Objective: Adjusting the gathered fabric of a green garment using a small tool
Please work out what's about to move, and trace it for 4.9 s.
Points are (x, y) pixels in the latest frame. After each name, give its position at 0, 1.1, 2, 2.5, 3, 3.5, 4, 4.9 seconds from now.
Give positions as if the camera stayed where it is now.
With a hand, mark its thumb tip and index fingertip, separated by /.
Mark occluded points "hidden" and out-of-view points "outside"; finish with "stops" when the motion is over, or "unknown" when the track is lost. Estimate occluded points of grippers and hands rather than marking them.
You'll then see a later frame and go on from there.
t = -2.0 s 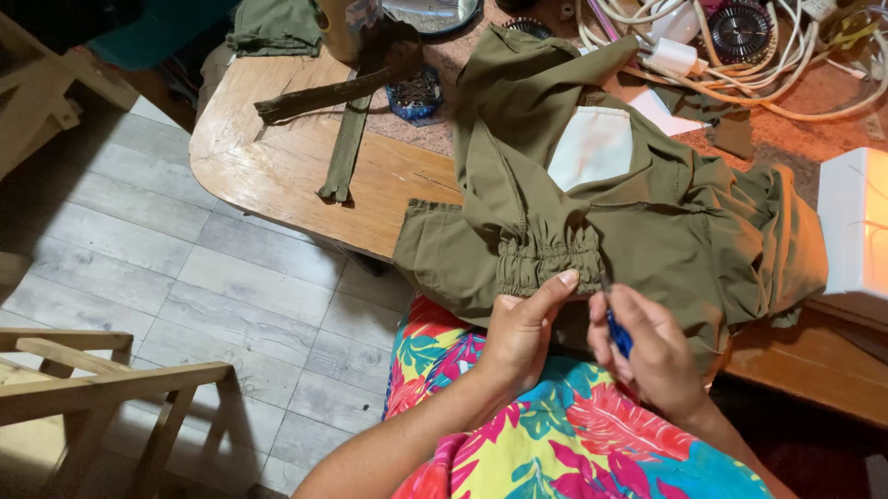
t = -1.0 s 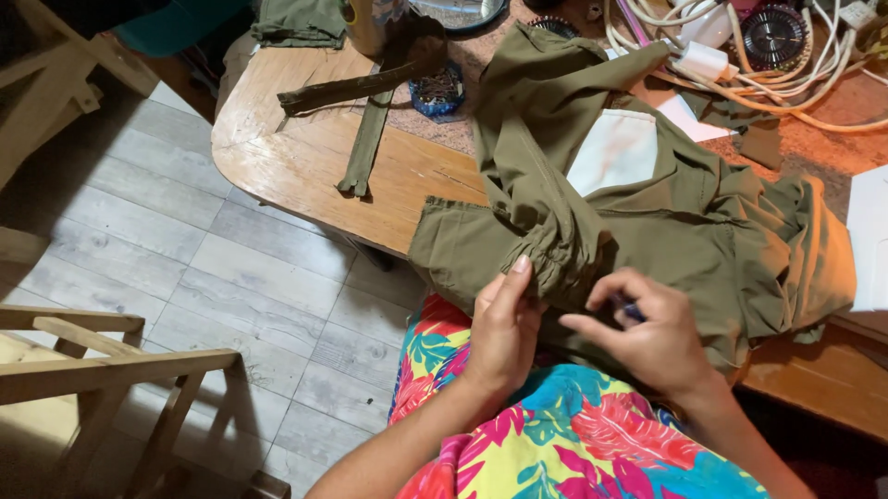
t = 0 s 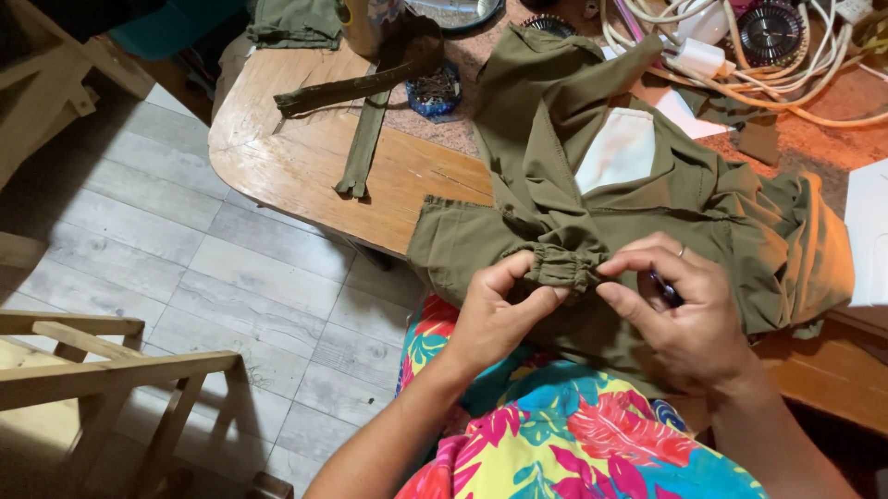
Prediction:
blue thread snips: (663, 288) (641, 299) (611, 280) (602, 269) (581, 237) (650, 304) (657, 304) (663, 360)
left hand: (562, 287)/(567, 280) (557, 281)/(551, 302) (540, 281)/(499, 276) (550, 284)/(546, 285) (592, 306)/(582, 309) (598, 311)/(594, 312) (599, 306)/(586, 306) (599, 308)/(595, 317)
right hand: (604, 288)/(605, 274) (585, 300)/(597, 292) (569, 277)/(569, 260) (576, 277)/(556, 249) (563, 239)/(542, 225) (613, 308)/(626, 285) (614, 304)/(638, 285) (662, 331)/(628, 349)

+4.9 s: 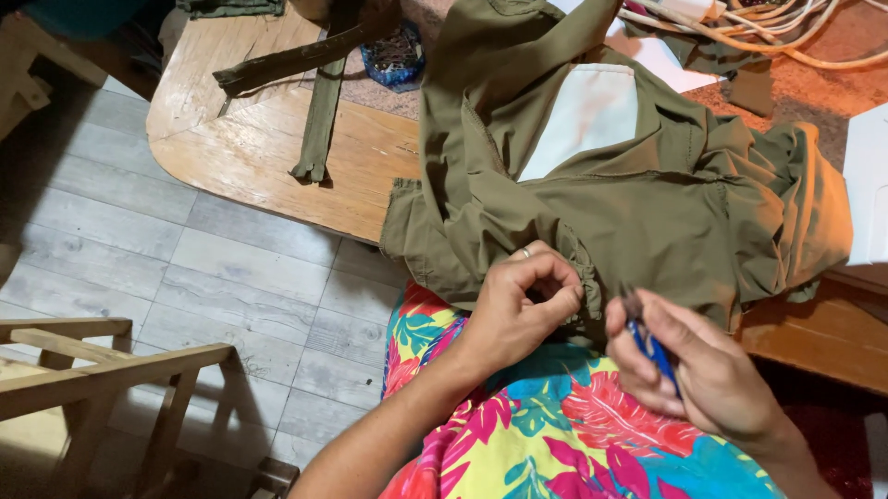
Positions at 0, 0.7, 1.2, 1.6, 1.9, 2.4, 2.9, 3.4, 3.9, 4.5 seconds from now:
blue thread snips: (648, 341) (633, 346) (633, 340) (630, 338) (619, 341) (627, 333) (677, 266) (659, 272) (646, 278) (646, 264)
left hand: (579, 287)/(574, 298) (576, 289)/(570, 297) (574, 291)/(567, 300) (574, 281)/(570, 296) (574, 281)/(572, 295) (579, 293)/(576, 305) (583, 295)/(573, 300) (593, 285)/(581, 283) (592, 287)/(584, 289) (598, 291)/(587, 295)
right hand: (646, 310)/(611, 330) (608, 301)/(586, 330) (605, 298)/(594, 322) (605, 293)/(600, 318) (601, 295)/(591, 325) (616, 288)/(595, 310) (650, 266)/(648, 261) (613, 271)/(635, 252) (612, 274)/(608, 256) (620, 268)/(625, 258)

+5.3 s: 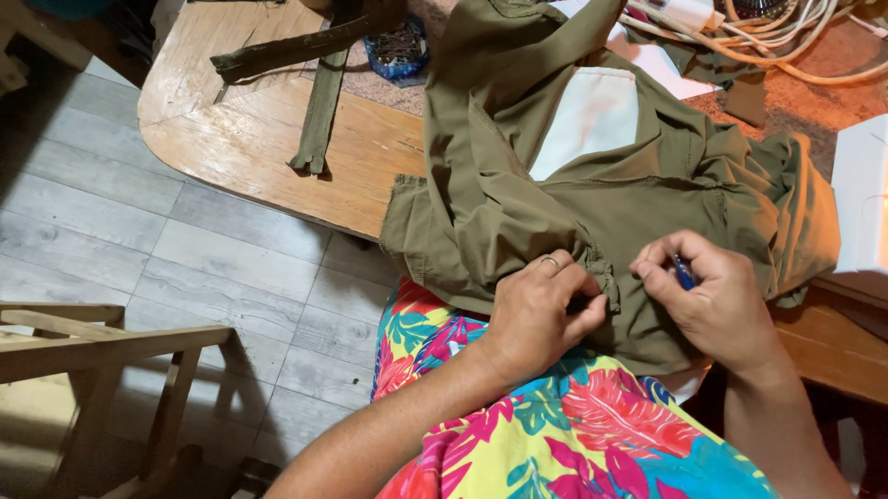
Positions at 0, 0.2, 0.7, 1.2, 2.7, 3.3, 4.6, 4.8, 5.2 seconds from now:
blue thread snips: (683, 274) (718, 268) (657, 292) (679, 271) (599, 349) (601, 350) (607, 352) stops
left hand: (603, 298)/(588, 293) (600, 300)/(582, 283) (609, 320)/(591, 251) (587, 265)/(574, 257) (560, 276)/(568, 274) (563, 278)/(571, 274) (566, 280)/(575, 275) stops
right hand: (641, 266)/(649, 274) (677, 252)/(679, 273) (614, 288)/(640, 255) (672, 261)/(641, 260) (583, 302)/(584, 347) (580, 297)/(586, 350) (583, 297)/(592, 351) (583, 296)/(592, 351) (589, 298)/(600, 357)

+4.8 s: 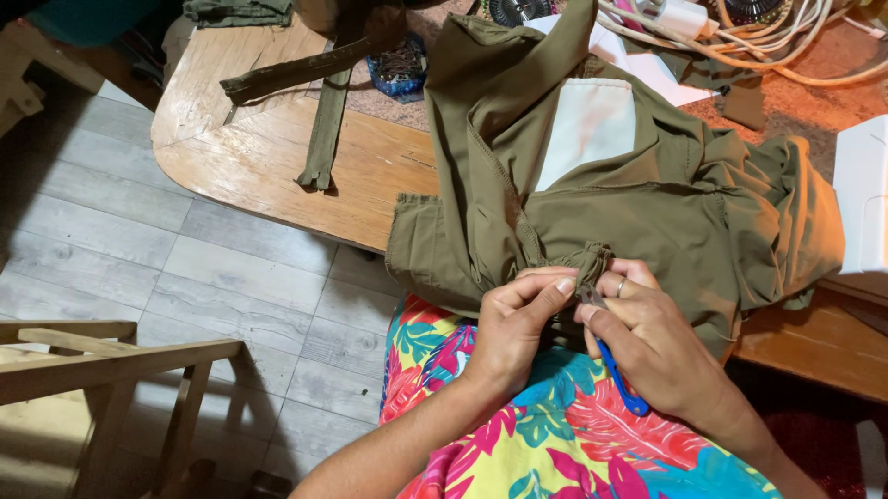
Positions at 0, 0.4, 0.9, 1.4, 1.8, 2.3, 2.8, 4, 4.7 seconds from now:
blue thread snips: (610, 358) (615, 359) (618, 350) (634, 346) (631, 342) (632, 341) (628, 342) (640, 280) (640, 279)
right hand: (585, 303)/(596, 357) (592, 305)/(605, 363) (599, 293)/(580, 337) (603, 291)/(609, 328) (599, 289)/(611, 322) (599, 290)/(611, 320) (595, 290)/(609, 321) (590, 273)/(600, 270) (600, 266)/(603, 261)

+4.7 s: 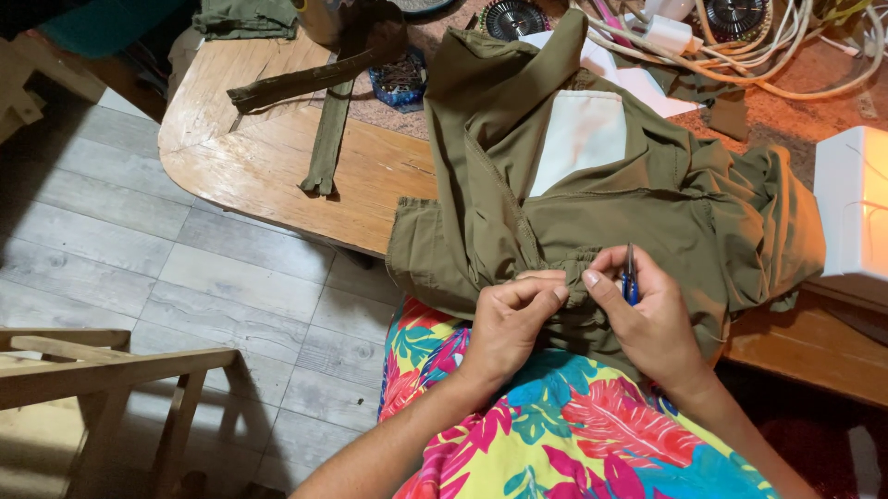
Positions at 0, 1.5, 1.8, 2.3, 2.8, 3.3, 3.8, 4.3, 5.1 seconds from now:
blue thread snips: (630, 281) (642, 348) (634, 352) (633, 347) (631, 351) (632, 350) (635, 352) (631, 347) (667, 296)
left hand: (560, 293)/(572, 287) (582, 284)/(588, 290) (582, 286)/(587, 289) (583, 285)/(588, 288) (584, 286)/(590, 289) (586, 285)/(591, 289) (582, 281)/(588, 290) (583, 284)/(586, 286) (583, 279)/(597, 289)
right hand: (592, 270)/(594, 265) (621, 294)/(613, 335) (608, 298)/(602, 336) (608, 295)/(604, 334) (606, 294)/(604, 330) (603, 294)/(608, 329) (609, 298)/(610, 340) (608, 292)/(608, 331) (632, 281)/(631, 265)

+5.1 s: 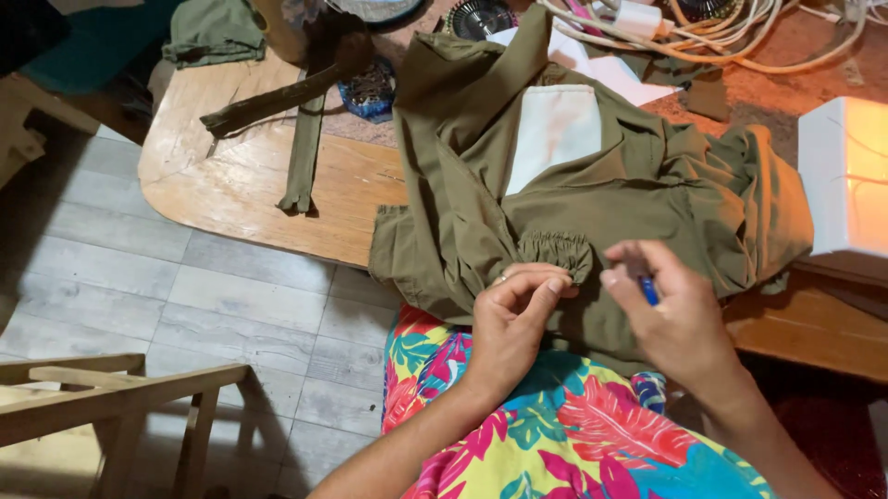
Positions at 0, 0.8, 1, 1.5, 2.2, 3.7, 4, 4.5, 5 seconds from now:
blue thread snips: (647, 288) (595, 291) (605, 289) (625, 282) (617, 322) (623, 319) (617, 313) (615, 313) (647, 296)
left hand: (557, 279)/(572, 288) (532, 294)/(524, 287) (529, 289)/(524, 285) (564, 291)/(559, 287) (570, 287)/(563, 281) (581, 294)/(578, 295) (579, 292)/(575, 291) stops
right hand: (611, 276)/(610, 259) (553, 288)/(543, 255) (573, 267)/(559, 245) (589, 269)/(581, 255) (590, 316)/(589, 310) (599, 314)/(617, 314) (603, 309)/(613, 323) (612, 308)/(604, 339) (601, 292)/(629, 262)

